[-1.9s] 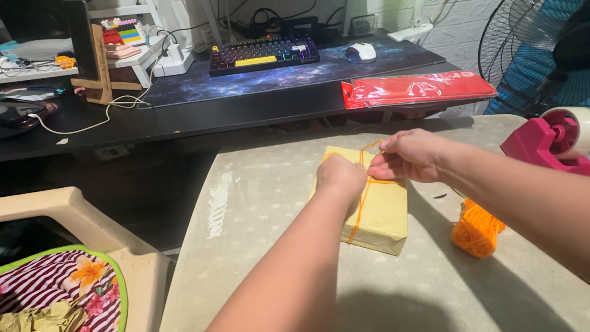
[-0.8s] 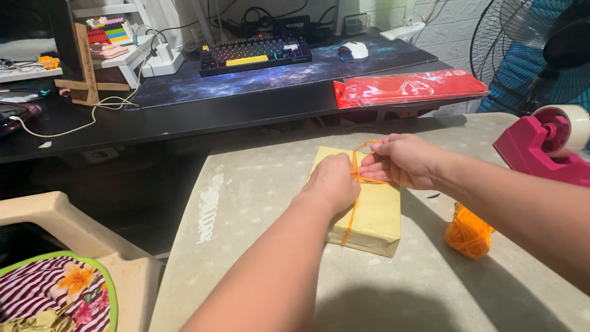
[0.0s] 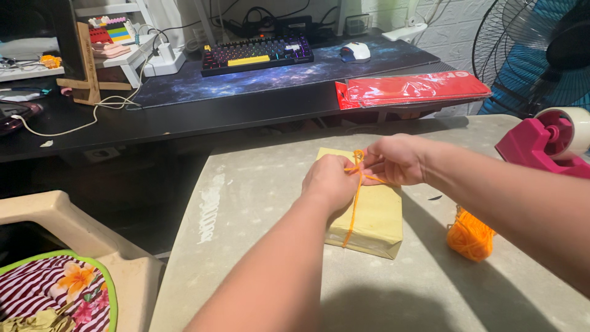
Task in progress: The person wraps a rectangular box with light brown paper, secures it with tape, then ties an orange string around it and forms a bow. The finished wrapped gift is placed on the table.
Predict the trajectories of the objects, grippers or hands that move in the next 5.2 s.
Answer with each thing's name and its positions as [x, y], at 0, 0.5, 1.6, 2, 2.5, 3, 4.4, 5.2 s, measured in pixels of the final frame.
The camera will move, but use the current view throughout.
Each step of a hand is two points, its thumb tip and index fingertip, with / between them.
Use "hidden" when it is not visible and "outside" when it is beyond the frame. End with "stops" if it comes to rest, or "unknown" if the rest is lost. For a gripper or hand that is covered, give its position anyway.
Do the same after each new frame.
orange string: [360, 172] [351, 186] stops
left hand: [362, 178]/[353, 176] [353, 180]/[349, 184] [346, 162]/[350, 166] [351, 185]/[336, 177] [352, 197]/[341, 183] [353, 198]/[327, 165] [352, 202]/[327, 168] [338, 191]/[339, 195]
right hand: [364, 156]/[360, 159] [358, 178]/[357, 169] [366, 193]/[363, 185] [348, 170]/[347, 173] [376, 181]/[353, 174] [353, 191]/[346, 174] [347, 148]/[346, 154] [352, 134]/[356, 141]

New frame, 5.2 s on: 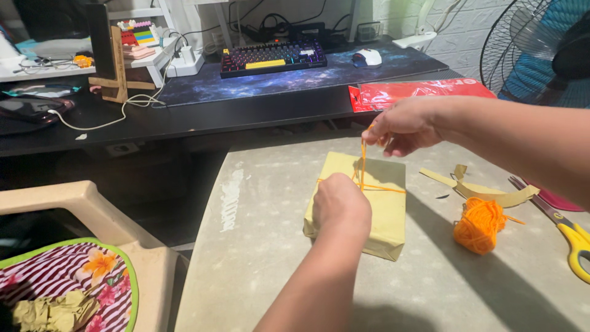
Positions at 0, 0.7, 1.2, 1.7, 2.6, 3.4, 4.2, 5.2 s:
orange string: [360, 184] [359, 184] [353, 188] [347, 184] [348, 182] [368, 197] [365, 193] [364, 188]
left hand: [351, 191]/[352, 194] [386, 214]/[387, 208] [399, 218]/[397, 210] [402, 215]/[399, 210] [395, 204]/[378, 190] [367, 181]/[369, 179] [359, 185]/[355, 182] [325, 183]/[314, 185]
right hand: [364, 138]/[367, 145] [346, 144]/[348, 152] [355, 180]/[359, 172] [369, 190]/[355, 185] [367, 195]/[356, 189] [367, 194]/[372, 182] [366, 192]/[371, 181] [426, 147]/[415, 160]

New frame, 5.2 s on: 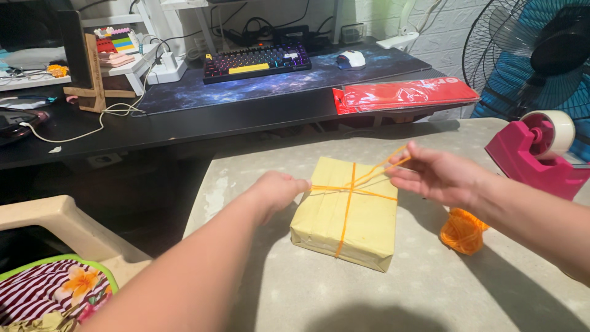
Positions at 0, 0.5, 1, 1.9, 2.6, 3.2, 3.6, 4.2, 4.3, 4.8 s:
left hand: [311, 185]/[301, 187] [323, 145]/[326, 160] [331, 157]/[340, 165] [364, 170]/[359, 174] [352, 164]/[351, 174] [349, 193]/[350, 186] [355, 173]/[359, 161] [350, 172]/[361, 152] [346, 173]/[358, 146] [345, 176]/[351, 166]
right hand: [412, 145]/[401, 158] [378, 164]/[372, 165] [404, 120]/[396, 123] [376, 127]/[371, 136] [375, 169]/[365, 130] [366, 152]/[347, 143] [357, 177]/[348, 184] [358, 171]/[362, 165] [360, 167]/[352, 157] [382, 134]/[384, 145]

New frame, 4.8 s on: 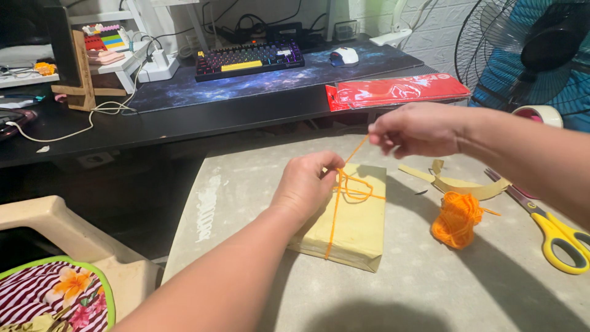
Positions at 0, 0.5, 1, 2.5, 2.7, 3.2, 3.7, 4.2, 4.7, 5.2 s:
left hand: [336, 172]/[342, 163] [300, 163]/[299, 162] [340, 170]/[339, 134] [268, 197]/[257, 177] [298, 198]/[301, 180] [321, 175]/[311, 183] [338, 160]/[340, 159] [342, 175]/[341, 174] [342, 175]/[328, 160] [336, 178]/[315, 127]
right hand: [372, 131]/[374, 142] [388, 110]/[389, 121] [393, 108]/[391, 119] [409, 144]/[414, 168] [375, 164]/[368, 155] [362, 172]/[357, 174] [371, 160]/[373, 166] [341, 147]/[337, 145] [341, 179]/[337, 178] [344, 179]/[340, 184]

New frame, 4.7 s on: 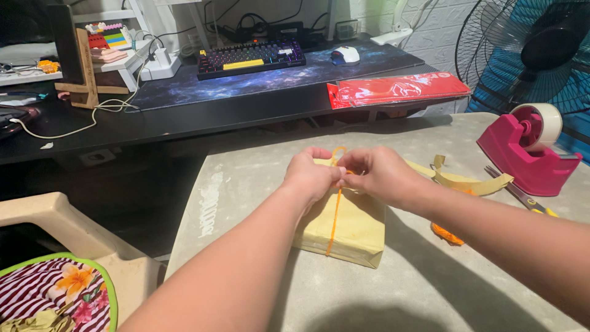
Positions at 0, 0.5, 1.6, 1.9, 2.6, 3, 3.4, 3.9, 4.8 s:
box wrapped in light brown paper: [340, 213] [340, 213] [340, 213] [340, 213] [340, 213] [340, 213] [336, 193] stops
orange string: [341, 183] [340, 178] [335, 188] [335, 193] [338, 194] [339, 187] [339, 187] [345, 173] [331, 176]
ball of orange yarn: [448, 231] [448, 231] [448, 231] [448, 231] [448, 231] [448, 231] [448, 231] [448, 231] [458, 196]
left hand: [343, 174]/[329, 159] [336, 177]/[316, 127] [307, 193]/[304, 199] [298, 195]/[299, 177] [330, 216]/[327, 219] [307, 221]/[287, 207] [299, 204]/[288, 201] [336, 180]/[340, 161] [363, 229]/[278, 168]
right hand: [342, 178]/[338, 177] [344, 178]/[341, 183] [365, 175]/[374, 178] [372, 171]/[372, 170] [368, 199]/[375, 194] [397, 179]/[407, 181] [379, 175]/[378, 178] [360, 180]/[365, 178] [403, 217]/[394, 190]

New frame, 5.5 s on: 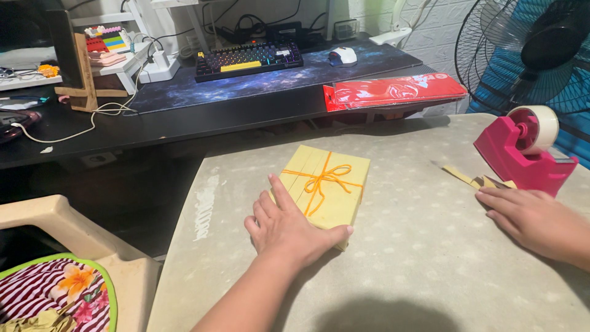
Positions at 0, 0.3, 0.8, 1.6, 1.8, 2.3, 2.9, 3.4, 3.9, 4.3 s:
ball of orange yarn: [505, 213] [522, 218] [545, 225] [554, 214] outside outside outside stops
light brown paper scraps: [479, 183] [483, 189] [493, 185] [496, 181] [578, 155] outside [580, 190] stops
yellow-handled scissors: [508, 192] [508, 188] outside outside outside outside outside hidden hidden hidden
left hand: [348, 236]/[266, 177] [362, 223]/[299, 168] [481, 220]/[461, 177] [530, 208]/[506, 178] [549, 186]/[539, 145] [442, 159]/[439, 134] [305, 174]/[304, 160] [281, 200]/[270, 186] [293, 190]/[296, 202] [295, 196]/[304, 192]
right hand: [491, 216]/[477, 192] [511, 219]/[493, 193] [568, 216]/[563, 192] [541, 228]/[526, 194] [564, 215]/[570, 186] outside [589, 143]/outside [343, 196]/[350, 206] [360, 187]/[359, 198] [367, 190]/[359, 195]

